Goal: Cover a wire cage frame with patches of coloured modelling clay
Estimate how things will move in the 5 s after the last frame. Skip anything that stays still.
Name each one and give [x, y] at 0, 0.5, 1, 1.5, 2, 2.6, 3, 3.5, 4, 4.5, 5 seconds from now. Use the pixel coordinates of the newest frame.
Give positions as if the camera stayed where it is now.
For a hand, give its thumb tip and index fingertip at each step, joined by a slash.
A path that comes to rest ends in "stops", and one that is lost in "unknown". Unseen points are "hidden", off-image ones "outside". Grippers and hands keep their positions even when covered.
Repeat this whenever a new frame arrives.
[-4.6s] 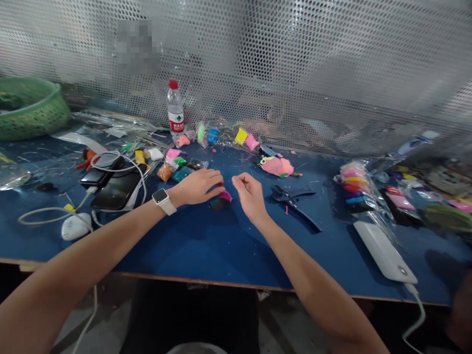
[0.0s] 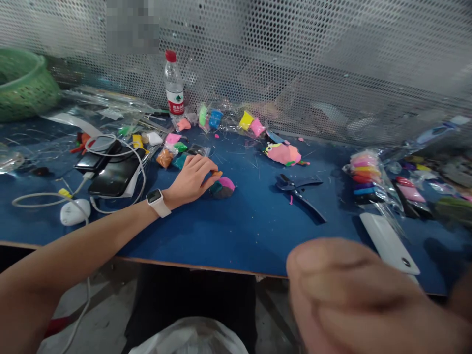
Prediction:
small orange clay patch: [218, 174] [223, 178] [225, 185] [228, 182] [227, 182] [222, 185] [225, 185] stops
left hand: [218, 175]/[215, 176] [222, 180]/[221, 177] [220, 182]/[222, 175] [225, 187]/[225, 180] [224, 184]/[224, 182] [224, 186]/[225, 184] [223, 185]/[226, 184] [223, 187]/[226, 187] [225, 185]/[227, 184] stops

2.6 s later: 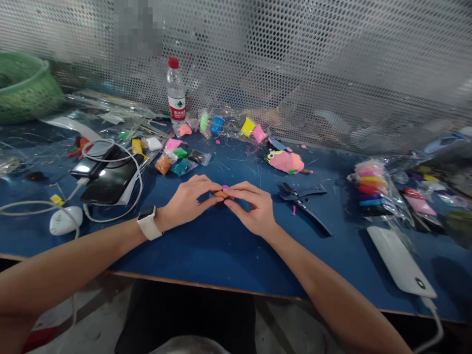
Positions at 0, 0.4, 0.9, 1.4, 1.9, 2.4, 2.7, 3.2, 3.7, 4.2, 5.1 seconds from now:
small orange clay patch: [221, 195] [224, 195] [222, 196] [225, 193] [222, 193] [226, 194] [224, 192] [223, 194] [225, 191] [225, 192] [234, 186]
left hand: [222, 196]/[224, 193] [222, 194]/[225, 193] [222, 197]/[225, 197] [224, 195]/[226, 194] [222, 194]/[223, 196] [223, 193]/[225, 194] [223, 194]/[225, 192] [223, 196]/[223, 194] [223, 195]/[221, 196] [222, 195]/[218, 198] [218, 210]/[226, 181]
right hand: [224, 199]/[220, 193] [224, 198]/[220, 189] [223, 198]/[224, 196] [222, 198]/[222, 189] [227, 196]/[217, 192] [221, 197]/[222, 196] [226, 194]/[221, 192] [224, 195]/[222, 194] [223, 194]/[222, 191] [223, 194]/[220, 192] [234, 183]/[232, 189]

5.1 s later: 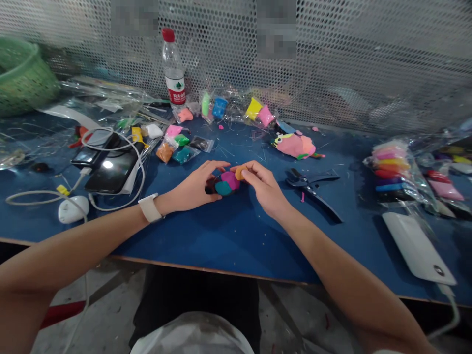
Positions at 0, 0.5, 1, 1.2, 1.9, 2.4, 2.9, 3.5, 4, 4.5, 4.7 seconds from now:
wire frame covered in pink, teal and grey clay: [224, 183] [224, 186] [216, 165] [217, 168] [220, 174] [219, 178] [218, 175] [220, 176] [221, 179] [221, 183] [221, 188]
small orange clay patch: [239, 173] [241, 171] [236, 175] [233, 179] [236, 180] [239, 181] [236, 178] [237, 177] [238, 178] [239, 180] [237, 185]
left hand: [223, 198]/[231, 168] [230, 183]/[234, 176] [219, 164]/[213, 150] [221, 172]/[215, 148] [225, 183]/[223, 156] [229, 196]/[228, 166] [229, 194]/[225, 161] [227, 194]/[224, 163] [226, 200]/[225, 168] [230, 208]/[227, 175] [231, 214]/[229, 182]
right hand: [239, 169]/[237, 176] [243, 166]/[241, 171] [232, 175]/[234, 173] [230, 178]/[236, 177] [238, 174]/[238, 171] [231, 186]/[230, 176] [241, 174]/[234, 178] [237, 174]/[236, 187] [237, 179]/[236, 192] [232, 189]/[235, 194] [228, 193]/[234, 194]

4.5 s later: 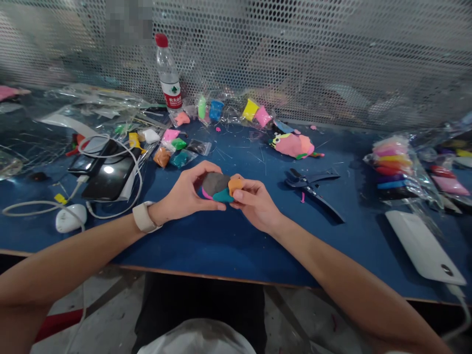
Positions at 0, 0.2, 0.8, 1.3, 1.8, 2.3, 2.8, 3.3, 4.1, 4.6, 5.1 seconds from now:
wire frame covered in pink, teal and grey clay: [218, 187] [218, 193] [225, 203] [226, 183] [228, 181] [230, 183] stops
small orange clay patch: [235, 184] [234, 189] [226, 206] [217, 173] [213, 177] [221, 182] [227, 199] [228, 200] [233, 192] [227, 185] [225, 183]
left hand: [228, 212]/[224, 179] [229, 218]/[226, 185] [228, 215]/[225, 209] [222, 182]/[215, 180] [223, 184]/[213, 185] [219, 181]/[216, 190] [227, 194]/[225, 202] [230, 207]/[225, 202] [228, 203]/[226, 198] [224, 194]/[222, 192] [224, 193]/[223, 190]
right hand: [228, 193]/[233, 197] [224, 198]/[232, 198] [225, 206]/[225, 196] [241, 175]/[221, 172] [223, 191]/[225, 166] [228, 190]/[224, 167] [224, 187]/[222, 173] [220, 192]/[223, 173] [222, 194]/[223, 172] [228, 181]/[221, 170] [231, 179]/[223, 167]

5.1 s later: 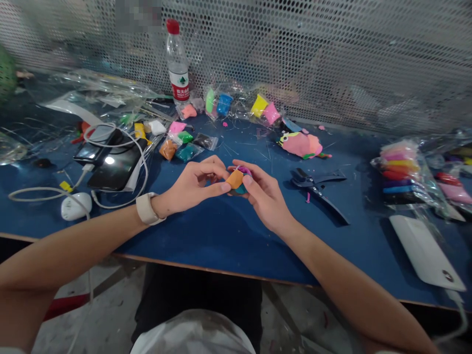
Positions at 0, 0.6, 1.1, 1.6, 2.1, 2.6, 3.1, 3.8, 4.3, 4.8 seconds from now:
wire frame covered in pink, teal and grey clay: [240, 181] [239, 177] [246, 173] [247, 181] [244, 182] [239, 181] stops
small orange clay patch: [235, 179] [230, 176] [233, 170] [229, 185] [228, 186] [224, 183] [226, 185] [224, 183] [232, 188] [228, 185]
left hand: [234, 189]/[231, 185] [231, 190]/[227, 180] [222, 167]/[228, 175] [232, 197]/[233, 183] [232, 197]/[231, 188] [231, 193]/[228, 187] [231, 197]/[229, 190] [236, 193]/[224, 191] [238, 196]/[234, 192] [237, 192]/[232, 189]
right hand: [241, 175]/[231, 162] [244, 171]/[233, 159] [228, 194]/[240, 153] [234, 190]/[237, 162] [232, 191]/[233, 164] [225, 199]/[233, 157] [243, 183]/[233, 154] [232, 188]/[230, 159] [242, 176]/[232, 159] [238, 177]/[230, 158]

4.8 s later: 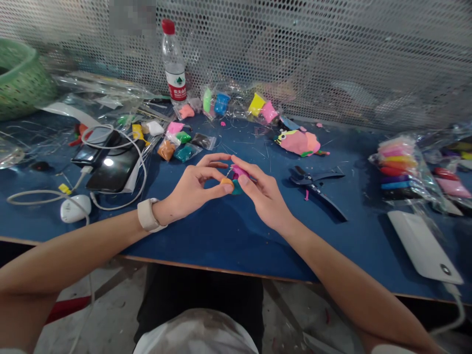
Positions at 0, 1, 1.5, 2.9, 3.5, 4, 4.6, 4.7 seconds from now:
small orange clay patch: [226, 184] [234, 192] [234, 194] [227, 184] [225, 182] stops
left hand: [235, 191]/[230, 189] [233, 190]/[238, 188] [235, 191]/[237, 191] [235, 188]/[232, 187] [235, 188]/[232, 184] [234, 185]/[229, 184] [235, 191]/[227, 186] [232, 180]/[226, 184]
right hand: [236, 176]/[228, 158] [231, 183]/[230, 156] [231, 181]/[231, 159] [234, 187]/[235, 153] [228, 195]/[236, 147] [227, 194]/[234, 151] [227, 193]/[229, 160] [225, 193]/[228, 164]

